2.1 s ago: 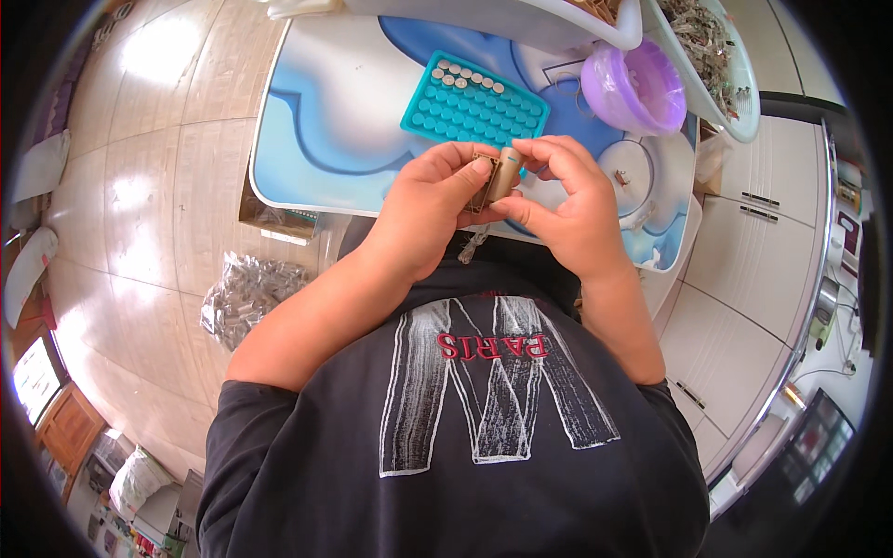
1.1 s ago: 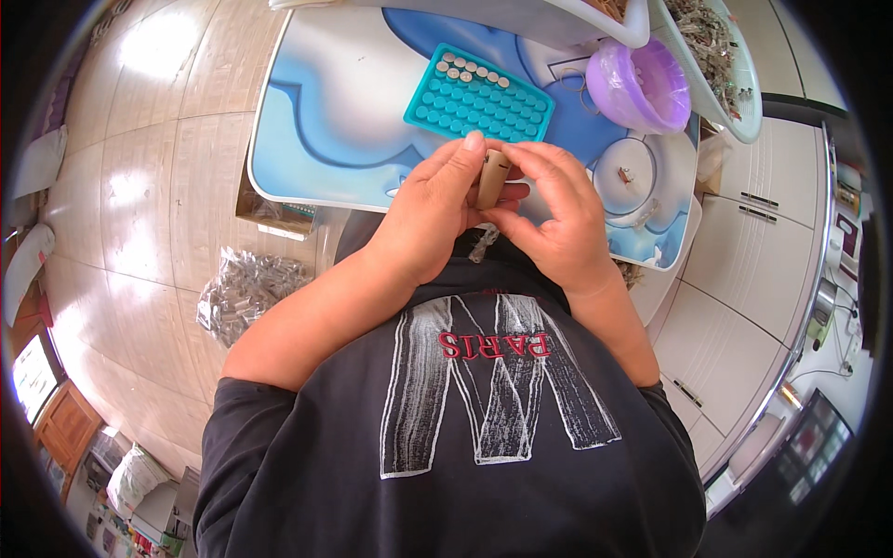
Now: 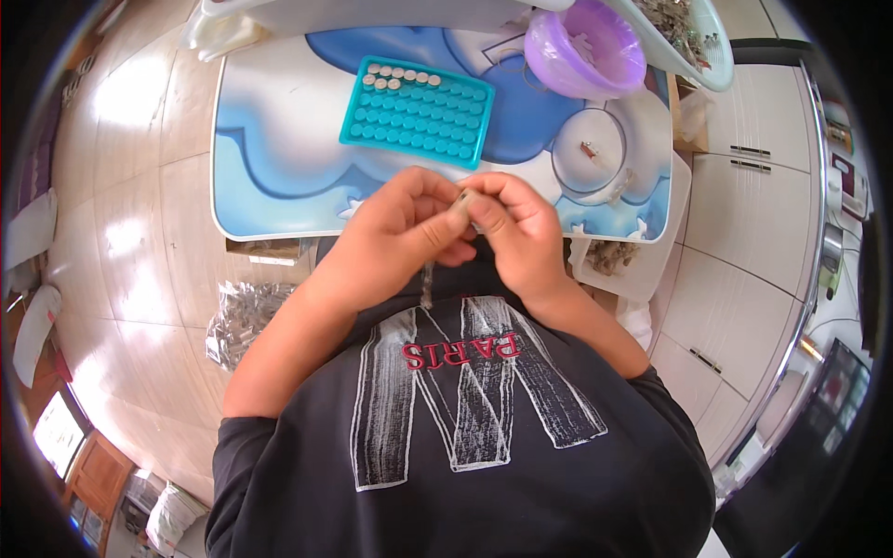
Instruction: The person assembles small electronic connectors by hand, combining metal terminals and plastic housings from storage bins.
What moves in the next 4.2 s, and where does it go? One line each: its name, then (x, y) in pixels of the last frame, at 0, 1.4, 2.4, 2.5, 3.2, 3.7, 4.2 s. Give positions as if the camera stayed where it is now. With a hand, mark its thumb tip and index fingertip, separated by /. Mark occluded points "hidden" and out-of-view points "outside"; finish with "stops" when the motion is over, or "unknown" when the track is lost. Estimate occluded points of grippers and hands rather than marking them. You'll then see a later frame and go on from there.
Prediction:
small clear plastic tab: hidden (611, 31) (487, 166) (482, 174) hidden hidden (486, 178)
left hand: (456, 208)/(457, 198) (454, 165)/(477, 166) (445, 162)/(481, 168) (450, 163)/(482, 173) (463, 170)/(486, 182) stops
right hand: (476, 196)/(465, 186) (614, 36)/(608, 20) (511, 161)/(519, 153) (496, 177)/(508, 170) (489, 195)/(506, 186) stops

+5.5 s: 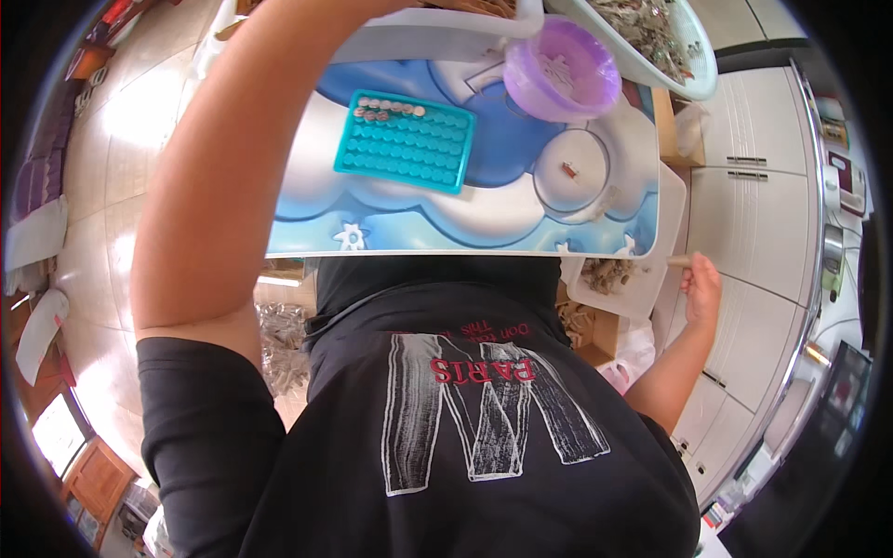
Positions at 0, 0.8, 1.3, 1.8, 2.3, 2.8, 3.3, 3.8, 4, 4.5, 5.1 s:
small reddish metal component: (569, 170) (576, 171) (566, 188) (434, 239) hidden hidden hidden hidden hidden hidden hidden
brown open plastic housing shell: hidden hidden hidden (432, 262) (426, 272) (415, 246) (421, 222) (426, 233) (426, 231) (421, 229) (413, 206)
green circuit board with wire bundle: hidden hidden hidden hidden (438, 255) (455, 265) (444, 251) (427, 217) (429, 217) (424, 212) (407, 199)
left hand: outside outside outside (433, 222)/(430, 240) (436, 233)/(433, 254) (415, 197)/(406, 223) (398, 198)/(425, 185) (409, 204)/(442, 198) (407, 200)/(443, 194) (420, 209)/(442, 193) (395, 189)/(418, 189)
right hand: (699, 255)/(689, 256) (580, 181)/(582, 160) (569, 194)/(567, 162) (444, 241)/(445, 226) (447, 249)/(448, 237) (457, 245)/(459, 246) (453, 233)/(450, 232) (444, 205)/(448, 200) (444, 206)/(449, 199) (440, 210)/(448, 206) (425, 226)/(440, 210)

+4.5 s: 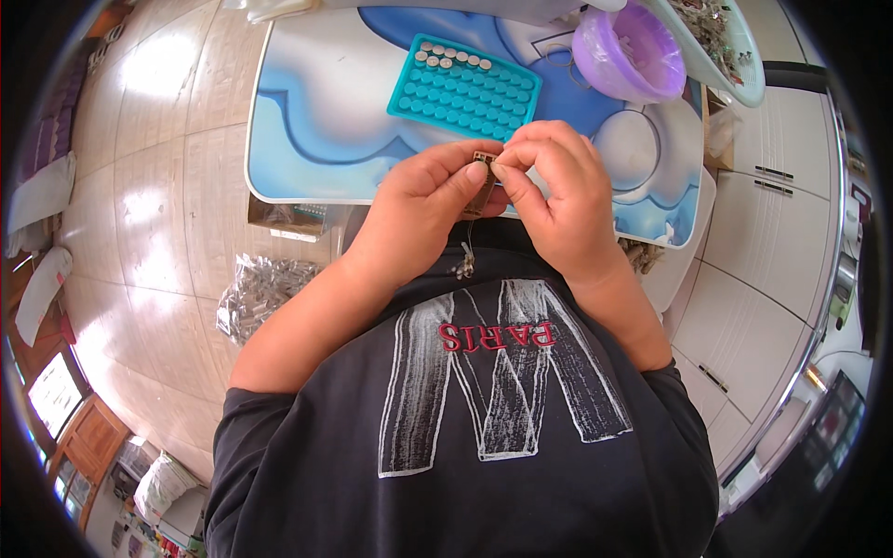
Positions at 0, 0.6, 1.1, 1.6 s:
brown open plastic housing shell: (480, 186) (472, 160) (466, 155) (465, 155)
green circuit board with wire bundle: (484, 167) (466, 152) (461, 144) (460, 144)
left hand: (482, 163)/(502, 151) (455, 140)/(477, 144) (454, 132)/(465, 131) (454, 130)/(466, 131)
right hand: (503, 167)/(515, 164) (482, 183)/(502, 167) (481, 195)/(500, 163) (496, 193)/(510, 176)

